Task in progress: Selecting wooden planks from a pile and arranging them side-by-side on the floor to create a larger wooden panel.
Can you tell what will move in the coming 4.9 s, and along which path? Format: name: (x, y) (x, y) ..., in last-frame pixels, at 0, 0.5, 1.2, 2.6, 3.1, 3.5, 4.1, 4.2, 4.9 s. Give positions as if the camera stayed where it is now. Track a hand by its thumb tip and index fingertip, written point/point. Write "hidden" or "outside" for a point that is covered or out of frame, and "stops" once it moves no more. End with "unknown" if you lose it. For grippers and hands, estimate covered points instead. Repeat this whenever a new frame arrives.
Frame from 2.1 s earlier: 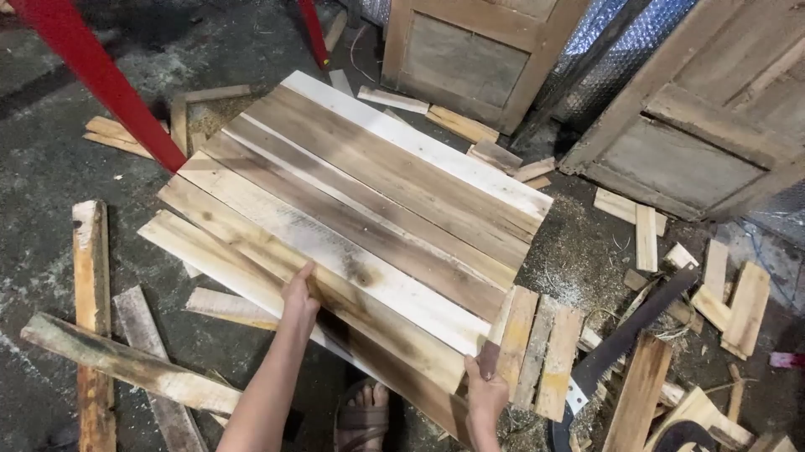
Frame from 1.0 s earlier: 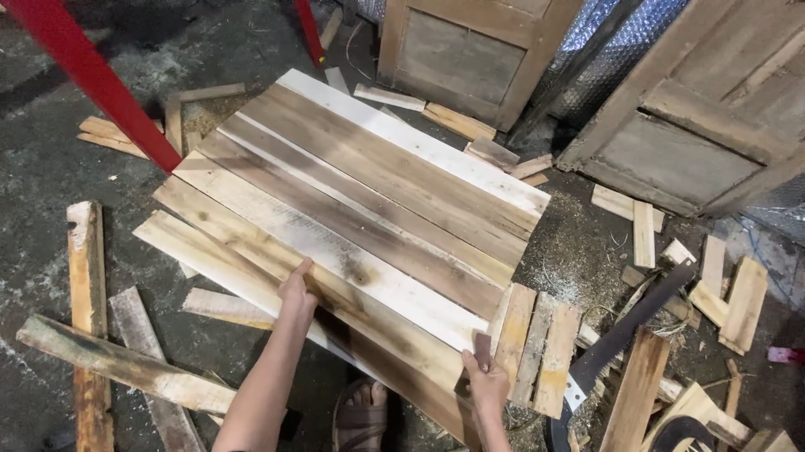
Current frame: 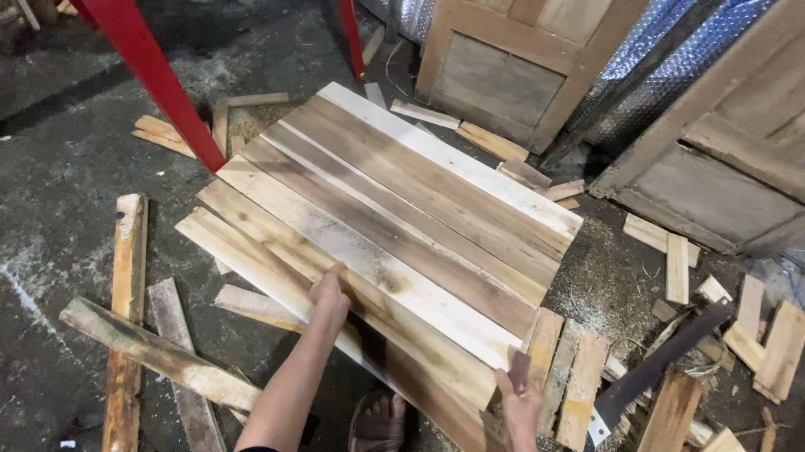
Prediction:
pale knotty plank: (340, 281) (365, 300) (356, 294) (202, 371) hidden hidden hidden hidden hidden
folded dark red sandpaper: (518, 369) (561, 367) (557, 363) (567, 371) (564, 386) (589, 384) outside (786, 263) (581, 267)
left hand: (342, 259)/(327, 282) (372, 279)/(365, 287) (356, 280)/(359, 275) (210, 359)/(206, 354) unknown
right hand: (499, 371)/(503, 371) (543, 372)/(547, 375) (538, 366)/(538, 370) (550, 366)/(548, 365) (544, 382)/(545, 376) (567, 382)/(577, 370) (794, 246)/(783, 261) (746, 258)/(739, 270) (572, 261)/(573, 278)

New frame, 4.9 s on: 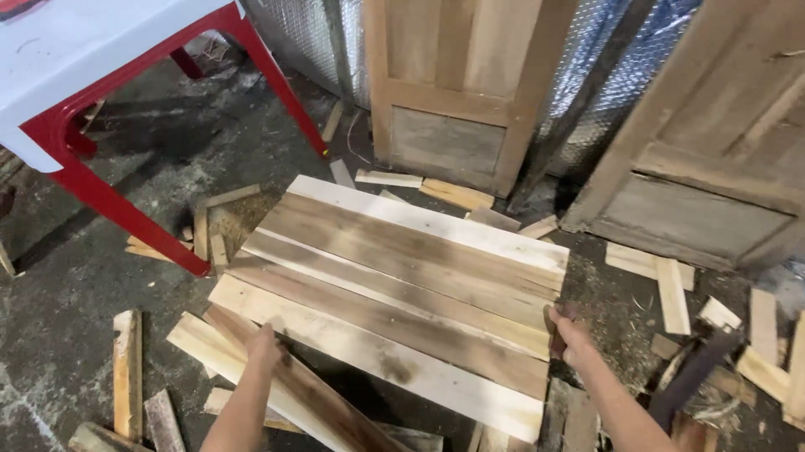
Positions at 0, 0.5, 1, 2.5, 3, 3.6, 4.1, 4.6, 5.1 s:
wooden panel of joined planks: (396, 295) (415, 296) (514, 360) (564, 364) (551, 380) (521, 401) (529, 395) (514, 382) (523, 388)
folded dark red sandpaper: (562, 314) (596, 310) (765, 403) outside outside outside outside outside outside
left hand: (268, 323)/(263, 336) (309, 323)/(305, 327) (348, 380)/(349, 388) (343, 310)/(343, 306) (338, 323)/(333, 316) (326, 332)/(322, 337) (339, 338)/(331, 342) (331, 326)/(328, 334) (338, 357)/(335, 363)
right hand: (550, 311)/(558, 325) (570, 307)/(584, 322) (733, 389)/(750, 417) outside outside outside outside outside outside

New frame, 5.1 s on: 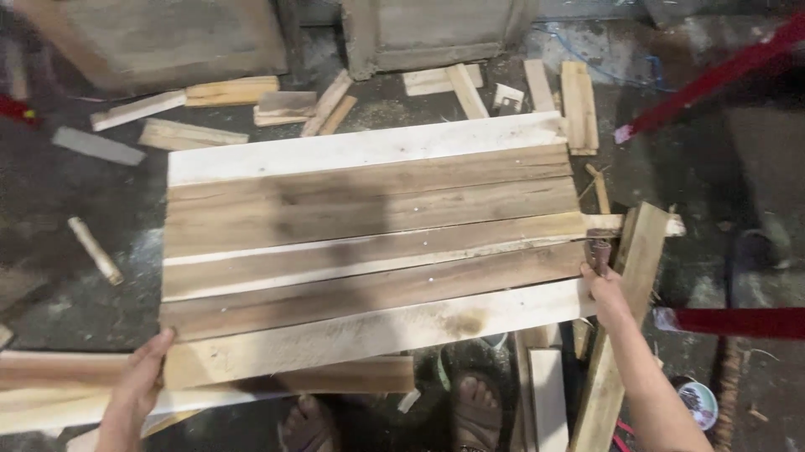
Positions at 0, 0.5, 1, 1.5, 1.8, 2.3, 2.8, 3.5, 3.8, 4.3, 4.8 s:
wooden panel of joined planks: (375, 245) (386, 239) (387, 237) (382, 238) (380, 239) (382, 243) (368, 229) (290, 188) stops
folded dark red sandpaper: (597, 255) (600, 255) (599, 260) (602, 257) (602, 259) (603, 249) (610, 228) (512, 159) (493, 195) (540, 228) (505, 268)
left hand: (171, 328)/(181, 335) (172, 356)/(174, 351) (159, 342)/(167, 332) (151, 321)/(165, 334) (146, 320)/(175, 338) (151, 316)/(178, 350) (136, 309)/(160, 339) (77, 279)/(94, 307) (100, 278)/(97, 276) (133, 384)/(95, 405) (172, 370)/(106, 402)
right hand: (584, 265)/(583, 265) (585, 263)/(588, 269) (584, 270)/(585, 268) (586, 267)/(586, 275) (585, 268)/(584, 274) (589, 263)/(583, 263) (586, 236)/(585, 234) (500, 170)/(510, 176) (484, 196)/(504, 189) (548, 248)/(546, 231) (531, 291)/(518, 258)

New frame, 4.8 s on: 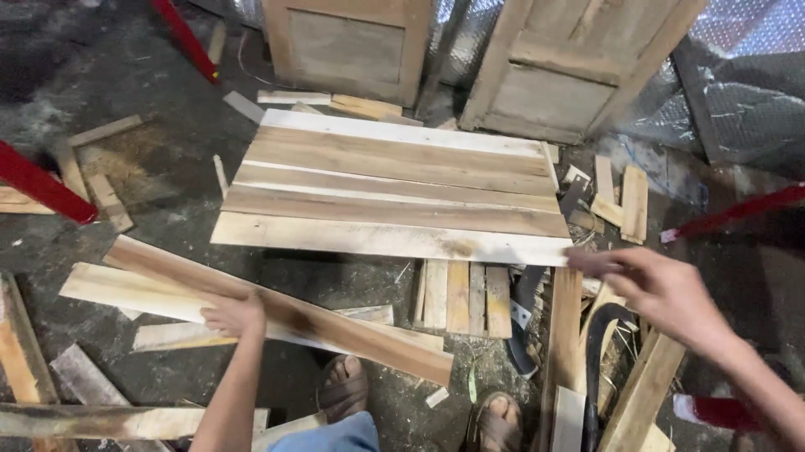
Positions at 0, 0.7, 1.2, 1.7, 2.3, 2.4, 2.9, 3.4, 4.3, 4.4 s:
reddish-brown plank: (270, 310) (272, 315) (321, 291) (387, 295) (413, 288) (418, 285) (400, 265) (374, 256) (391, 243) (390, 241)
folded dark red sandpaper: (586, 261) (522, 286) (530, 282) (603, 295) (620, 339) (625, 331) (607, 282) (600, 268) (590, 246) (596, 244)
left hand: (252, 292)/(199, 296) (334, 339)/(325, 324) (365, 283)/(347, 274) (273, 288)/(255, 295) (304, 265)/(306, 267) (287, 260)/(285, 260) (224, 245)/(217, 232) (202, 247)/(200, 239) (214, 236)/(207, 226) (211, 231)/(206, 224)
right hand: (605, 280)/(597, 257) (515, 293)/(515, 289) (515, 289)/(507, 288) (566, 298)/(583, 289) (616, 314)/(600, 322) (616, 311)/(603, 320) (591, 280)/(595, 281) (578, 272)/(585, 267) (576, 251)/(579, 253) (579, 255)/(583, 246)

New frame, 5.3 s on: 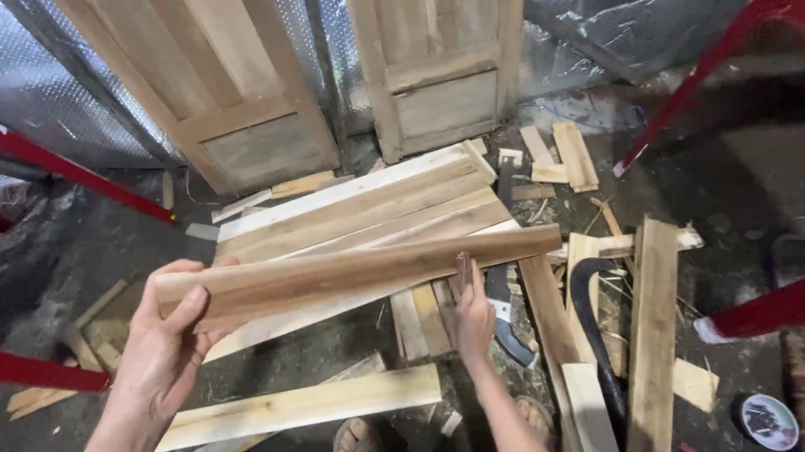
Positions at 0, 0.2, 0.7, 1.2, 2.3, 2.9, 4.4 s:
reddish-brown plank: (365, 275) (369, 282) (376, 285) (375, 289) (367, 287) (370, 285) (377, 289)
folded dark red sandpaper: (464, 270) (356, 305) (386, 298) (413, 276) (412, 274) (291, 297) (286, 266)
left hand: (207, 290)/(196, 274) (209, 303)/(196, 287) (220, 307)/(209, 292) (222, 313)/(211, 296) (218, 304)/(218, 286) (159, 297)/(218, 269) (124, 315)/(193, 243)
right hand: (457, 292)/(464, 261) (390, 308)/(363, 285) (392, 304)/(390, 279) (415, 284)/(423, 308) (408, 283)/(411, 285) (314, 312)/(306, 293) (287, 282)/(262, 264)

